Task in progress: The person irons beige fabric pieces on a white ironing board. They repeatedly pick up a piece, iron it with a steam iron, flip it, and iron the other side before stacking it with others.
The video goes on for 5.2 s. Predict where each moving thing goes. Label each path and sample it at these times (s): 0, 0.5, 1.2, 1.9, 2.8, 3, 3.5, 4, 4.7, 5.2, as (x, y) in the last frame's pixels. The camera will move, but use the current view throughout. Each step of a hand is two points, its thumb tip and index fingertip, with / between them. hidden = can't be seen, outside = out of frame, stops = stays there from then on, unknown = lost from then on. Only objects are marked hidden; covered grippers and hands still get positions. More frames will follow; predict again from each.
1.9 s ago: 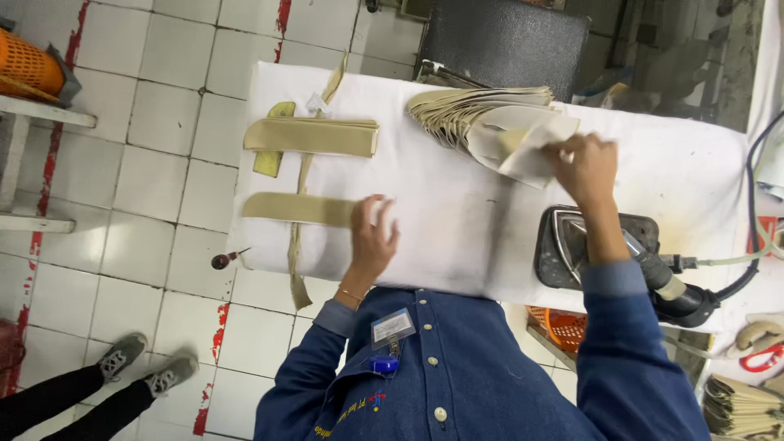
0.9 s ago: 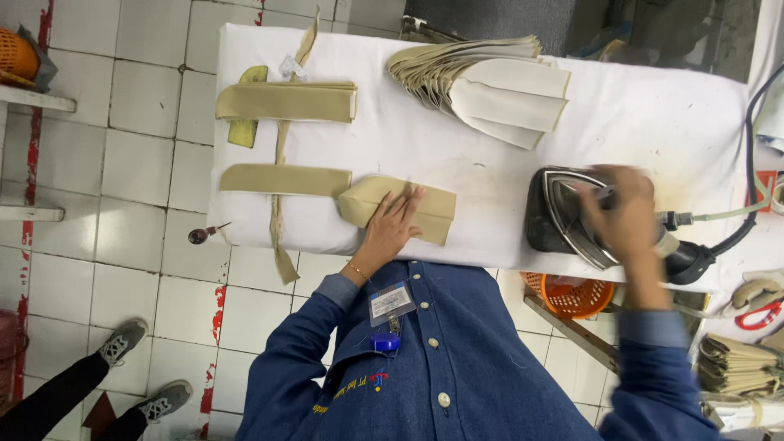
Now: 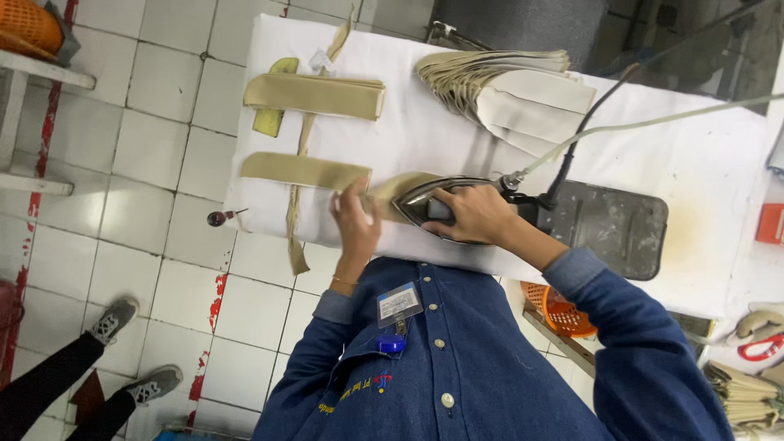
black steam iron: (456, 208) (435, 200) (610, 244) (631, 252) (631, 252) (631, 252) (631, 252) (631, 252) (516, 233) (416, 197)
beige fabric piece: (398, 196) (398, 196) (425, 209) (441, 220) (428, 223) (419, 215) (421, 213) (419, 212) (404, 209) hidden
left hand: (376, 201)/(363, 179) (351, 201)/(350, 191) (379, 203)/(371, 196) (394, 196)/(386, 196) (376, 198)/(373, 197) (376, 191)/(362, 172) (392, 219)/(399, 194) (439, 247)/(449, 221) (428, 246)/(437, 224) (365, 222)/(365, 215)
right hand: (429, 230)/(434, 196) (424, 206)/(413, 177) (605, 236)/(605, 220) (462, 227)/(465, 212) (478, 222)/(484, 216) (466, 212)/(466, 208) (450, 247)/(448, 216) (518, 234)/(507, 215) (497, 245)/(504, 216) (385, 213)/(385, 181)

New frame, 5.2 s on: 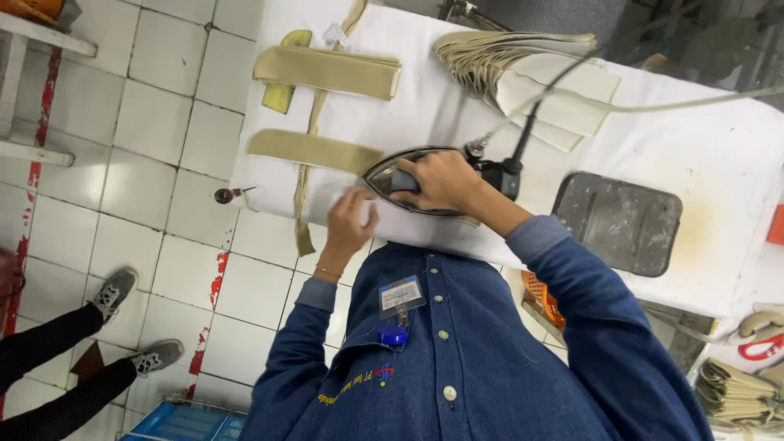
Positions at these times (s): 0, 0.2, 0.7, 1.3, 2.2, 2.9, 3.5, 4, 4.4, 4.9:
black steam iron: (429, 183) (413, 183) (417, 185) (615, 241) (645, 249) (645, 249) (645, 249) (645, 249) (645, 249) (629, 248)
beige fabric piece: hidden hidden hidden (431, 197) (334, 170) (319, 156) stops
beige fabric piece: hidden hidden hidden hidden hidden hidden (557, 127) (465, 245) (465, 216) (480, 202)
left hand: (374, 206)/(374, 199) (327, 188)/(333, 184) (331, 190)/(336, 188) (366, 178)/(371, 171) (277, 155)/(271, 139) (275, 152)/(256, 137) (400, 186)/(400, 164) (421, 222)/(426, 208) (447, 222)/(462, 196) (455, 224)/(465, 184)
right hand: (396, 198)/(397, 164) (396, 200)/(385, 178) (404, 194)/(391, 170) (619, 229)/(624, 216) (395, 175)/(395, 168) (471, 125)/(465, 118) (563, 126)/(561, 118) (462, 236)/(462, 223) (475, 189)/(474, 178) (618, 241)/(642, 236)

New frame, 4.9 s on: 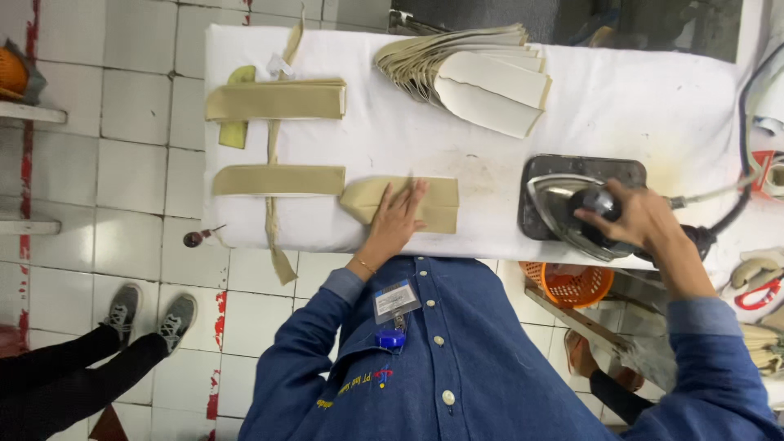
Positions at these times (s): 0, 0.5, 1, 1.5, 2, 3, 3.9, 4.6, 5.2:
black steam iron: (594, 218) (446, 199) (413, 195) (440, 216) (603, 207) stops
beige fabric piece: (401, 203) (353, 207) (353, 207) (353, 207) (385, 212) (426, 217) (423, 221) (393, 214) (404, 216)
left hand: (426, 224)/(426, 184) (371, 201)/(362, 174) (327, 199)/(323, 184) (334, 204)/(333, 193) (364, 210)/(351, 199) (355, 206)/(359, 194) (364, 222)/(359, 217) (370, 216)/(377, 195) (394, 233)/(401, 211)
right hand: (581, 214)/(605, 205) (421, 221)/(412, 184) (410, 204)/(378, 181) (436, 228)/(422, 212) (610, 198)/(602, 179) (485, 204)/(485, 194) (497, 212)/(512, 182) (440, 219)/(422, 201) (449, 235)/(442, 207)

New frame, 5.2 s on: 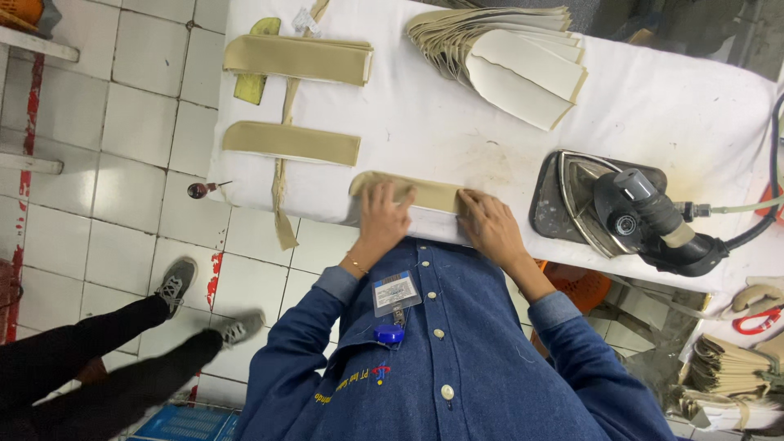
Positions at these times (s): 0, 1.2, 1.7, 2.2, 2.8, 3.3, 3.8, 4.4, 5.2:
black steam iron: (625, 214) (500, 202) (407, 173) (403, 182) (488, 207) (614, 210) (621, 212) stops
beige fabric piece: (420, 192) (400, 188) hidden hidden (389, 188) (418, 193) (367, 185) (293, 143) (302, 59)
left hand: (404, 212)/(414, 190) (399, 211)/(407, 197) (331, 187)/(336, 182) (304, 181)/(310, 176) (325, 181)/(331, 177) (365, 178)/(369, 167) (316, 172)/(317, 172) (241, 135)/(231, 127) (237, 55)/(218, 30)
right hand: (460, 221)/(458, 192) (471, 212)/(484, 184) (373, 193)/(377, 159) (394, 198)/(382, 181) (478, 204)/(475, 178) (616, 199)/(627, 179) (416, 180)/(418, 177) (348, 143)/(356, 135) (364, 67)/(372, 55)

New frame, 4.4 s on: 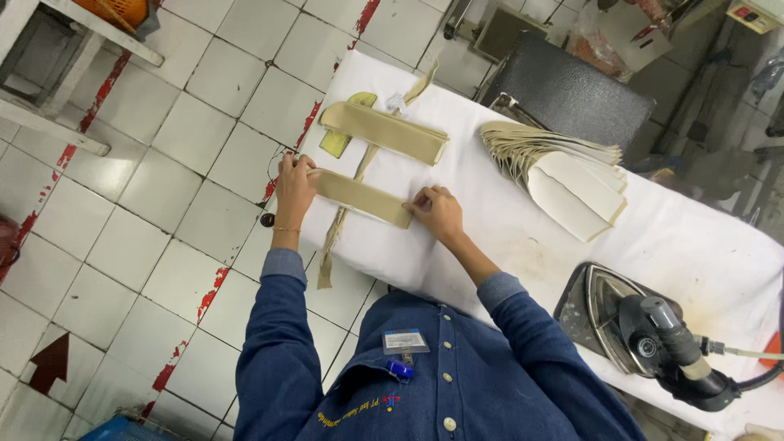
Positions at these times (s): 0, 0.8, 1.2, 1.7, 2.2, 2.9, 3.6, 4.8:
black steam iron: (649, 333) (649, 333) (649, 333) (649, 333) (649, 333) (640, 329) (508, 268) (594, 321)
beige fabric piece: (361, 197) (389, 131) stops
beige fabric piece: hidden hidden hidden (566, 195) (442, 283) (451, 249) (445, 242) (455, 251)
left hand: (316, 178)/(310, 170) (336, 114)/(329, 93) (333, 140)/(318, 119) (437, 218)/(440, 201) (428, 274)/(434, 265) (459, 281)/(480, 243) (444, 246)/(435, 212) (413, 234)/(404, 224)
right hand: (409, 208)/(418, 203) (439, 150)/(448, 142) (481, 169)/(486, 166) (582, 200)/(579, 196) (486, 289)/(482, 278) (652, 318)/(679, 321) (476, 274)/(489, 247) (590, 307)/(593, 295)

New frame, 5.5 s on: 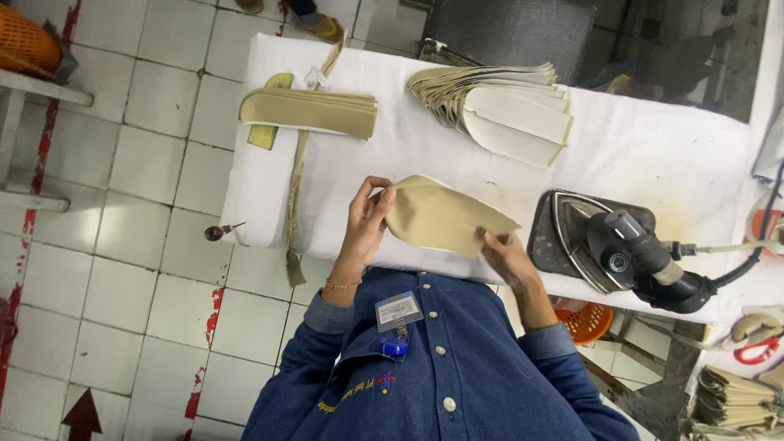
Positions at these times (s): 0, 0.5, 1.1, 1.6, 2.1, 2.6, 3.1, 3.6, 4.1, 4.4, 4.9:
black steam iron: (619, 251) (619, 251) (619, 251) (619, 251) (619, 251) (619, 251) (619, 251) (619, 251) (610, 243) (562, 247) (425, 212)
beige fabric piece: (448, 218) (452, 209) (413, 220) (418, 225) (422, 223) (417, 219) (414, 220) (417, 220) (414, 219) (413, 221) (365, 210)
left hand: (388, 193)/(388, 187) (397, 205)/(376, 176) (378, 208)/(391, 188) (384, 228)/(393, 207) (386, 228)/(397, 207) (407, 237)/(418, 215) (420, 239)/(430, 216) (429, 240)/(438, 220) (444, 251)/(454, 227) (443, 246)/(453, 227) (363, 227)/(359, 222)
right hand: (487, 240)/(493, 228) (514, 216)/(545, 189) (459, 226)/(445, 211) (453, 263)/(444, 231) (455, 255)/(450, 225) (461, 224)/(467, 217) (459, 254)/(435, 226) (467, 249)/(461, 226) (608, 226)/(630, 218) (554, 259)/(571, 233) (396, 220)/(400, 188)

